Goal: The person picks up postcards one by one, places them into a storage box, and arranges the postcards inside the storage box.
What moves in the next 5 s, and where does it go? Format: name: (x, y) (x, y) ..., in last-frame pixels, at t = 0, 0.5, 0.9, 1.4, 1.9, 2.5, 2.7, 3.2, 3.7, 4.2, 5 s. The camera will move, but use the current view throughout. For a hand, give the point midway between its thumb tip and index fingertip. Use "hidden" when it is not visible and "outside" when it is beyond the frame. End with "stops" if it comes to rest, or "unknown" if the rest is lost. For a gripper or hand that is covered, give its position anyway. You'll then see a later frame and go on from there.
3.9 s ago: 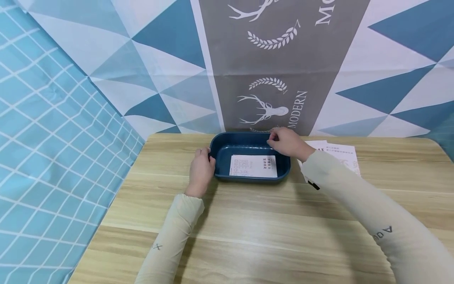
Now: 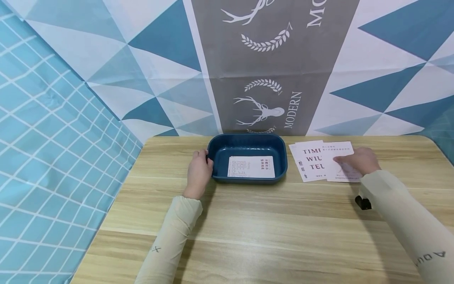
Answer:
white postcard with gold characters: (340, 162) (337, 160) (335, 159) (332, 158) (321, 157) (308, 156) (303, 155) (293, 155) (282, 155) (272, 154) (260, 155)

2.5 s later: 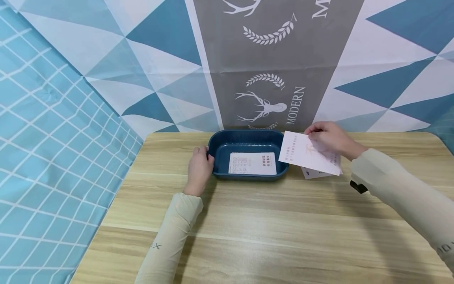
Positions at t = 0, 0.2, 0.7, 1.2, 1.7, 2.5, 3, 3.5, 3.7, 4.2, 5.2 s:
white postcard with gold characters: (311, 153) (306, 152) (296, 152) (285, 152) (275, 151) (262, 152) (255, 153) (252, 154) (252, 155) (252, 157) (253, 160)
right hand: (306, 134) (300, 133) (288, 134) (277, 134) (268, 134) (255, 136) (249, 137) (245, 139) (245, 140) (246, 143) (248, 148)

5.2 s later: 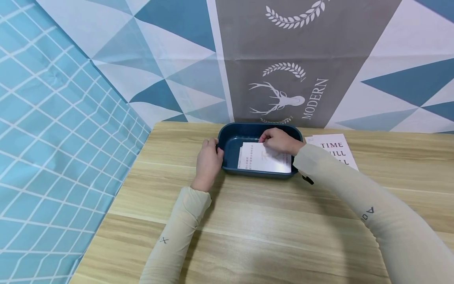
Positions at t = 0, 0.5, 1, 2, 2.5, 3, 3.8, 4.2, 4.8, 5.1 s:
right hand: (260, 143) (261, 144) (260, 147) (259, 150) (263, 145) (272, 137) (313, 136) (329, 139) (343, 145) (345, 146)

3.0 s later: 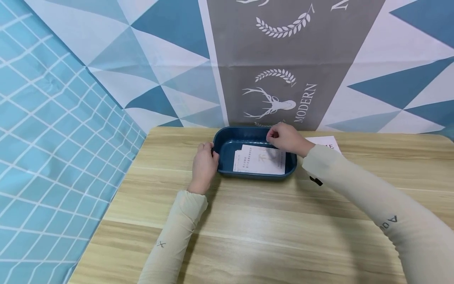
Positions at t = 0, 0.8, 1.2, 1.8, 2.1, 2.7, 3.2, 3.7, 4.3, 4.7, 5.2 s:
"TIME WILL TELL" postcard: (328, 145) (328, 145) (328, 145) (328, 145) (328, 145) (328, 145) (328, 145) (330, 158) (331, 156) (331, 154) (338, 154)
right hand: (265, 140) (304, 138) (319, 140) (333, 146) (335, 147) (338, 151) (332, 157) (333, 156) (333, 156) (341, 149) (349, 143)

